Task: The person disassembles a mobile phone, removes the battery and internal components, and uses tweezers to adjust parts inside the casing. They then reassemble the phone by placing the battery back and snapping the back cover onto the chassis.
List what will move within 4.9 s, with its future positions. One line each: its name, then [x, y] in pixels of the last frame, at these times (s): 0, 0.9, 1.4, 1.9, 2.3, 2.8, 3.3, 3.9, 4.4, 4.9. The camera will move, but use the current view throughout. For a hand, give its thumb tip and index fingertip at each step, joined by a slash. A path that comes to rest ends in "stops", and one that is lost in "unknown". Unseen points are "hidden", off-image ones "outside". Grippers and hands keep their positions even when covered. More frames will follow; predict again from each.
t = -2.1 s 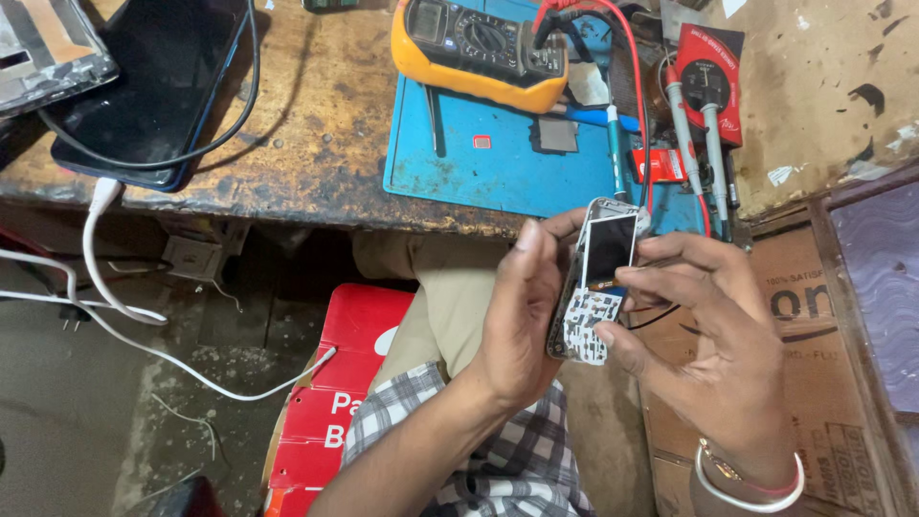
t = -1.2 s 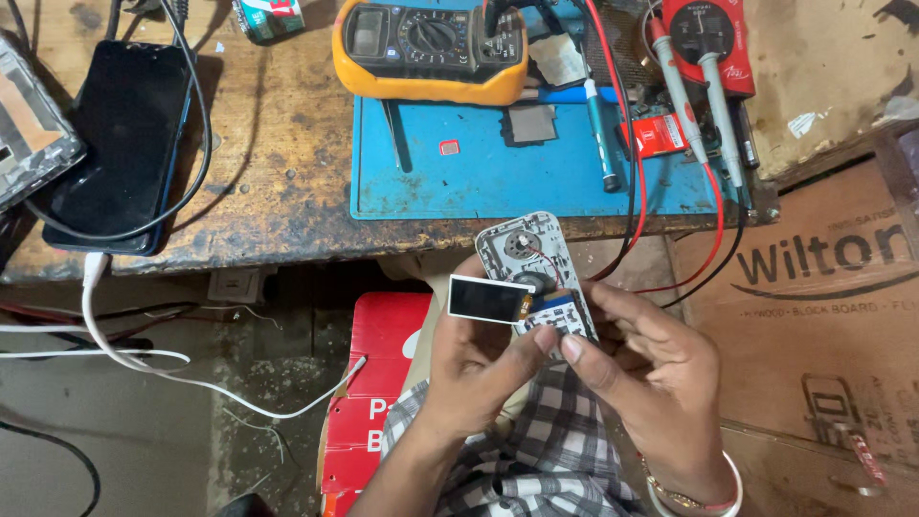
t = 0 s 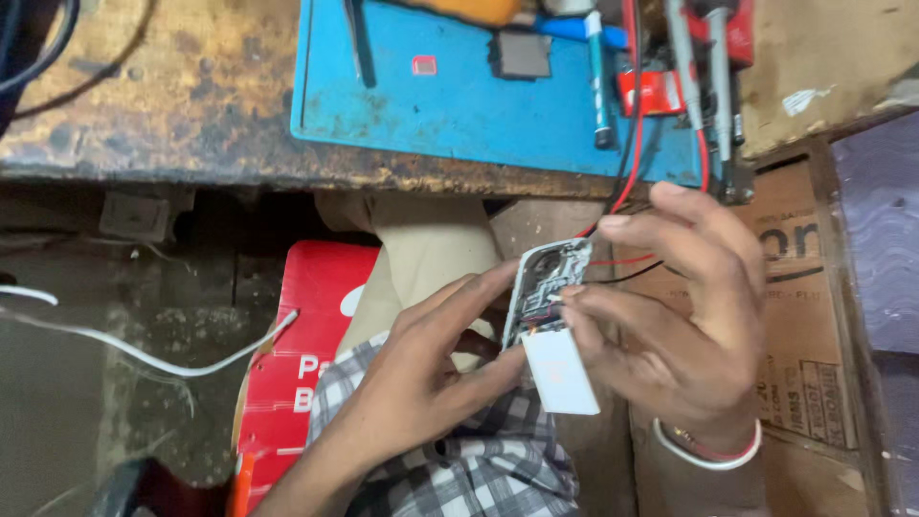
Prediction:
opened white keypad phone with attached screen: [546, 309] [547, 325] [553, 334] [557, 338] [559, 340] [556, 340] [550, 344] [558, 340] [514, 305] [513, 296]
left hand: [516, 359]/[517, 258] [523, 366]/[524, 266] [529, 377]/[535, 273] [530, 382]/[538, 281] [533, 384]/[542, 282] [533, 388]/[544, 286] [521, 383]/[532, 287] [524, 378]/[536, 289] [503, 346]/[484, 256] [501, 338]/[484, 257]
right hand: [561, 305]/[583, 288] [573, 298]/[606, 237] [571, 303]/[563, 253] [576, 315]/[576, 273] [568, 320]/[583, 282] [578, 319]/[587, 284] [586, 306]/[611, 224] [549, 329]/[571, 231] [561, 384]/[548, 309] [547, 352]/[528, 307]

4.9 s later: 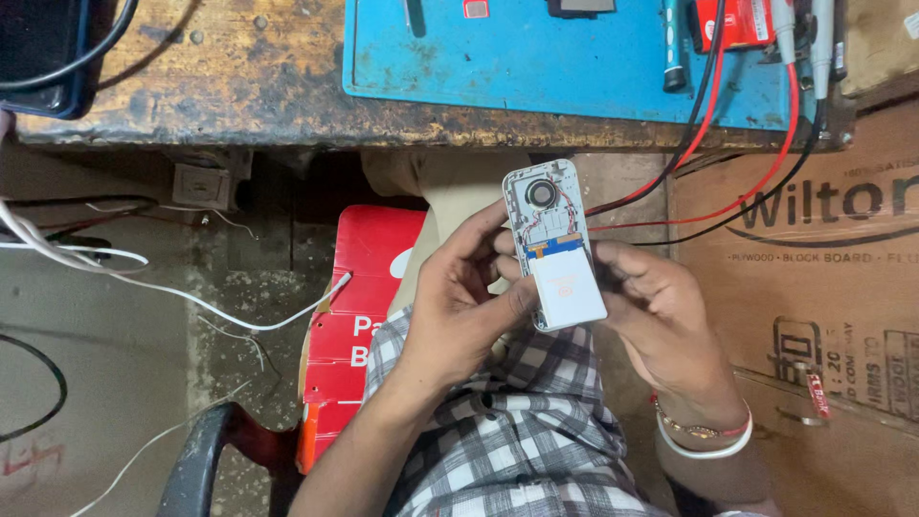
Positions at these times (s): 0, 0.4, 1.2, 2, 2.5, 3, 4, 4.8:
opened white keypad phone with attached screen: [553, 244] [524, 237] [488, 256] [550, 289] [548, 309] [544, 314] [516, 320] [484, 246]
left hand: [538, 287]/[522, 201] [525, 279]/[484, 200] [502, 287]/[446, 241] [512, 313]/[500, 267] [524, 314]/[523, 280] [533, 336]/[527, 278] [488, 319]/[490, 286] [472, 250]/[481, 238]
right hand: [587, 304]/[568, 257] [564, 323]/[561, 236] [521, 291]/[558, 212] [562, 282]/[570, 234] [566, 300]/[567, 264] [568, 299]/[565, 263] [533, 309]/[525, 278] [499, 251]/[485, 231]

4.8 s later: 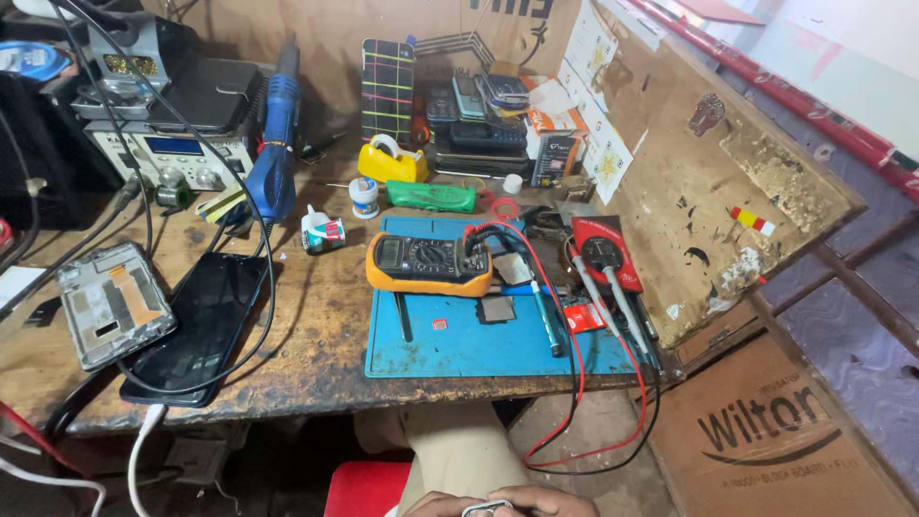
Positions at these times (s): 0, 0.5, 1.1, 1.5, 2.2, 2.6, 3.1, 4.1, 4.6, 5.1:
opened white keypad phone with attached screen: [488, 508] [481, 507] outside [452, 482] [451, 488] [451, 495] [453, 495] [458, 498] [446, 498] [459, 504]
left hand: [478, 516]/[485, 503] [467, 498]/[462, 490] [402, 513]/[402, 475] outside/[426, 466] outside/[473, 476] outside/[472, 480] outside/[465, 463] outside/[443, 449] outside/[446, 449] [446, 513]/[456, 457]
right hand: [500, 508]/[486, 490] [513, 516]/[496, 486] [666, 339]/[701, 277] [647, 352]/[648, 317] [503, 349]/[502, 330] [442, 465]/[417, 431] [457, 486]/[454, 453] [469, 505]/[448, 438] outside/[469, 500] [484, 478]/[478, 441]

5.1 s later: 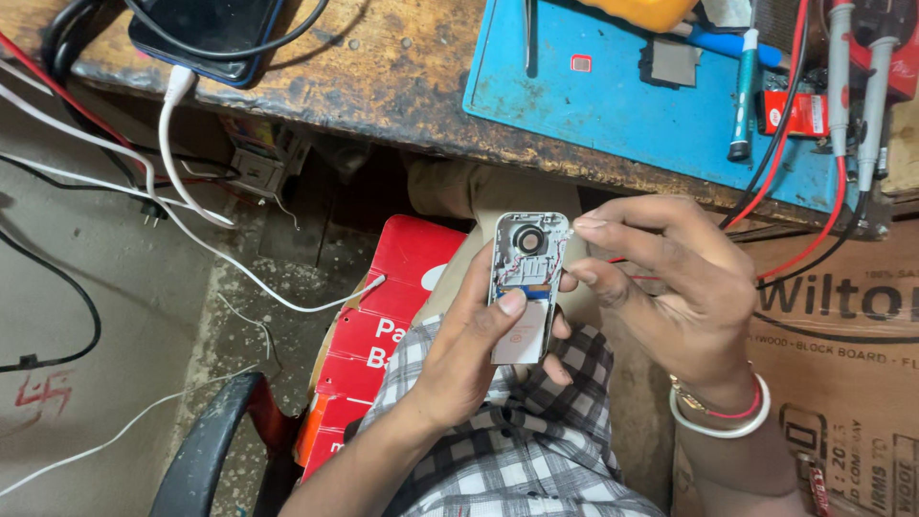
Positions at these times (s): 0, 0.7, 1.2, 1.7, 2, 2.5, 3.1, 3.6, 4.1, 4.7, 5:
opened white keypad phone with attached screen: [526, 287] [537, 302] [539, 307] [523, 303] [509, 299] [521, 309] [528, 316] [528, 332] [539, 341] [542, 351] [550, 347]
small black plate with grey pad: [672, 62] [672, 62] [672, 62] [681, 59] [705, 107] [622, 297] [530, 292] [529, 309] [541, 323] stops
left hand: [512, 295]/[531, 232] [531, 316]/[542, 245] [529, 319]/[539, 256] [503, 315]/[524, 249] [483, 304]/[514, 246] [495, 291]/[526, 254] [502, 305]/[530, 260] [501, 318]/[530, 292] [521, 323]/[538, 289] [521, 324]/[544, 295] [525, 331]/[547, 295]
right hand: [581, 271]/[594, 222] [575, 253]/[578, 212] [583, 253]/[580, 219] [656, 73]/[698, 57] [746, 110]/[747, 106] [661, 302]/[664, 282] [564, 307]/[576, 263] [565, 311]/[566, 269] [571, 328]/[575, 292] [577, 341]/[584, 293] [575, 340]/[588, 289]

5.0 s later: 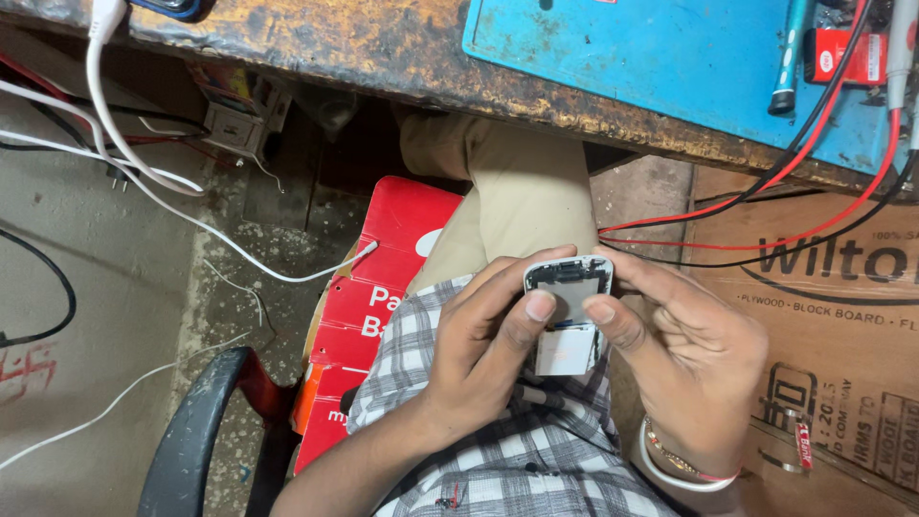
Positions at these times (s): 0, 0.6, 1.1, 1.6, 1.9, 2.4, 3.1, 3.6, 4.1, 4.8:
opened white keypad phone with attached screen: [567, 314] [566, 319] [569, 312] [570, 308] [574, 309] [587, 316] [578, 326] [568, 327] [550, 326] [545, 329]
small black plate with grey pad: [569, 292] [567, 301] [564, 310] [564, 310] [575, 301] [591, 289] [583, 292] [575, 304] [562, 298] hidden
left hand: [542, 299]/[564, 256] [545, 310]/[562, 277] [561, 319]/[557, 280] [566, 324]/[557, 277] [567, 325]/[560, 286] [560, 313]/[567, 259] [556, 316]/[566, 263] [554, 328]/[558, 275] [537, 311]/[571, 267] [548, 349]/[547, 301]
right hand: [595, 307]/[610, 249] [601, 313]/[606, 268] [600, 308]/[604, 283] [593, 308]/[601, 272] [593, 317]/[596, 277] [623, 279]/[622, 249] [601, 312]/[614, 257] [577, 319]/[621, 284] [553, 323]/[588, 277] [583, 335]/[595, 307]

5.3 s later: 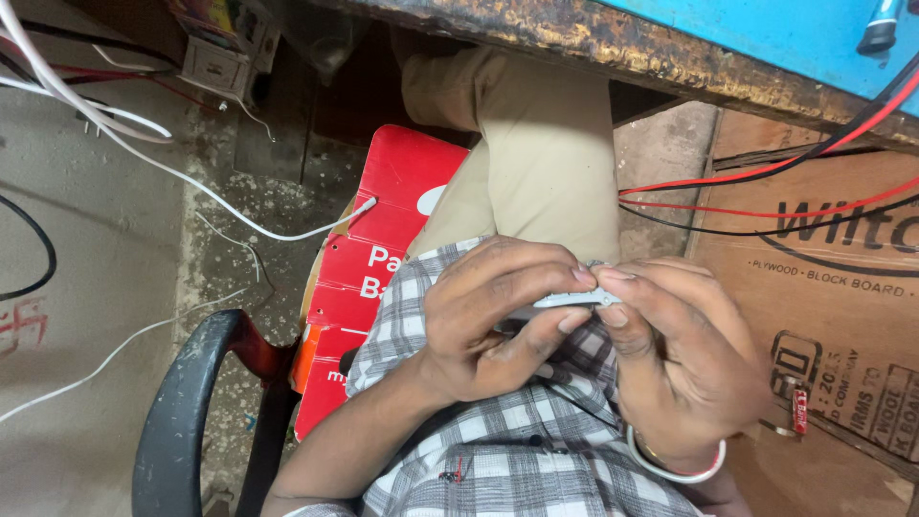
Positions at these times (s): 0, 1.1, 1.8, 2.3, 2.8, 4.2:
opened white keypad phone with attached screen: [572, 302] [543, 268] [569, 271] [578, 335] [583, 336] [544, 294]
small black plate with grey pad: hidden [538, 239] [558, 227] [563, 267] [567, 310] [561, 256]
left hand: [577, 313]/[575, 275] [526, 226]/[534, 202] [528, 243]/[552, 217] [553, 344]/[568, 305] [551, 323]/[567, 280] [513, 243]/[581, 201]
right hand: [599, 290]/[614, 266] [585, 307]/[592, 285] [548, 293]/[591, 221] [602, 345]/[630, 298] [609, 339]/[622, 300] [590, 257]/[602, 221]

